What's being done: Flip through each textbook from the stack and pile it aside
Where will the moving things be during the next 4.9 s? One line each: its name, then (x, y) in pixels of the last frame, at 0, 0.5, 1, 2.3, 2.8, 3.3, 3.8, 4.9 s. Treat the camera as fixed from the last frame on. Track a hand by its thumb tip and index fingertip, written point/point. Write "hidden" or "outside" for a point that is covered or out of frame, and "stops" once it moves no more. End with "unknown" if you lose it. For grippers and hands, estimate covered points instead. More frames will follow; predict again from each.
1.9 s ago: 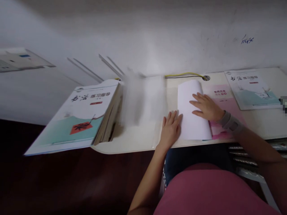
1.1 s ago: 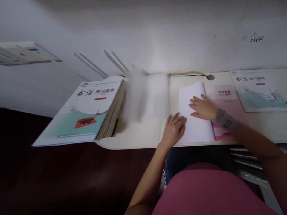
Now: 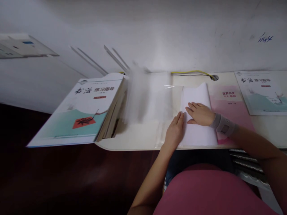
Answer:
left hand: (182, 123)/(184, 113) (178, 122)/(182, 115) (181, 125)/(186, 119) (180, 124)/(185, 117) (174, 128)/(178, 119) (175, 128)/(178, 120) (215, 128)/(204, 112) (210, 132)/(200, 116)
right hand: (187, 122)/(186, 108) (189, 121)/(187, 111) (189, 100)/(185, 99) (191, 137)/(186, 121) (188, 142)/(184, 124) (189, 132)/(184, 119) (209, 106)/(207, 96) (207, 109)/(206, 98)

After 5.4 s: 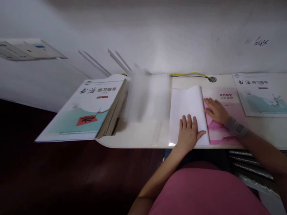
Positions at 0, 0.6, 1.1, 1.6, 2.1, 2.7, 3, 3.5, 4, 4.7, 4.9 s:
left hand: (204, 132)/(194, 117) (212, 133)/(205, 116) (209, 134)/(202, 116) (208, 134)/(200, 116) (207, 133)/(199, 116) (206, 133)/(199, 116) (205, 132)/(197, 116) (156, 115)/(157, 107) (155, 113)/(152, 104) (208, 129)/(199, 113) (209, 130)/(200, 114)
right hand: (204, 110)/(203, 100) (203, 111)/(203, 100) (203, 111)/(203, 100) (203, 111)/(203, 100) (203, 111)/(203, 100) (203, 111)/(203, 100) (203, 112)/(202, 101) (203, 114)/(202, 102) (201, 117)/(199, 104) (201, 115)/(198, 105) (201, 115)/(199, 104)

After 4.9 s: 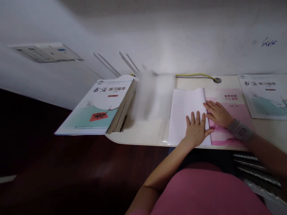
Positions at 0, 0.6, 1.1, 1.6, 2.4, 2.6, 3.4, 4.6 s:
left hand: (213, 131)/(204, 114) (211, 131)/(202, 114) (209, 129)/(200, 114) (209, 130)/(200, 114) (207, 130)/(198, 115) (207, 129)/(197, 114) (208, 129)/(197, 115) (212, 138)/(205, 122)
right hand: (205, 115)/(203, 104) (205, 116)/(203, 104) (205, 116)/(203, 105) (205, 116)/(203, 105) (204, 116)/(203, 106) (205, 116)/(203, 106) (204, 116)/(203, 106) (189, 113)/(185, 105)

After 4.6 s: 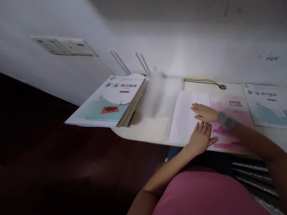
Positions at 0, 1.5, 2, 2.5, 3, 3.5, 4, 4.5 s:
pink history textbook in a clear jacket: (211, 121) (211, 120) (210, 120) (212, 120) (213, 120) (212, 120) (213, 122) (242, 121)
left hand: (217, 140)/(210, 124) (182, 132)/(173, 121) (186, 136)/(174, 122) (185, 124)/(175, 112) (186, 127)/(176, 114) (180, 149)/(172, 137) (154, 137)/(157, 123) (229, 108)/(223, 98)
right hand: (195, 115)/(191, 108) (176, 115)/(169, 116) (173, 118)/(167, 107) (171, 99)/(169, 92) (172, 98)/(170, 91) (170, 114)/(166, 115) (175, 115)/(175, 118) (259, 107)/(253, 108)

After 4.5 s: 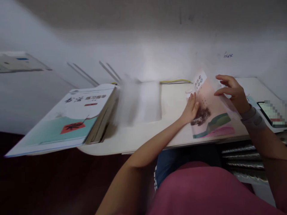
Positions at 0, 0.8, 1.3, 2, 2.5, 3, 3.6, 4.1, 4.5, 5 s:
pink history textbook in a clear jacket: (211, 110) (211, 109) (212, 107) (210, 112) (208, 111) (201, 111) (202, 110) (200, 114) stops
left hand: (199, 101)/(195, 94) (214, 107)/(204, 99) (218, 107)/(209, 95) (224, 124)/(219, 109) (232, 138)/(231, 120) (223, 140)/(224, 127) (219, 152)/(225, 134) (218, 150)/(225, 134) (219, 136)/(221, 125) (206, 112)/(201, 103)
right hand: (217, 95)/(213, 97) (233, 99)/(218, 101) (212, 101)/(205, 96) (222, 101)/(219, 92) (220, 102)/(218, 97) (214, 103)/(212, 95) (192, 122)/(184, 117) (193, 94)/(192, 89) (211, 118)/(209, 110) (215, 122)/(214, 113)

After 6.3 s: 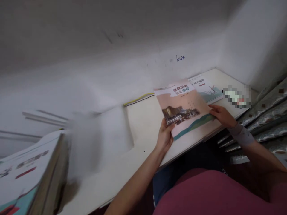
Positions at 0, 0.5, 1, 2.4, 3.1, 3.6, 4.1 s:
pink history textbook in a clear jacket: (184, 109) (202, 90) (202, 90) (197, 91) stops
clear plastic book cover: hidden hidden hidden (102, 140) (92, 139) (76, 110) (149, 133)
left hand: (177, 124)/(171, 115) (199, 96)/(195, 92) (198, 104)/(193, 95) (125, 145)/(123, 141) (108, 143)/(112, 139) (62, 180)/(53, 167) (122, 170)/(121, 162)
right hand: (208, 111)/(205, 106) (221, 88)/(218, 87) (221, 95)/(219, 92) (170, 134)/(166, 128) (153, 146)/(147, 129) (178, 119)/(170, 108) (192, 132)/(187, 127)

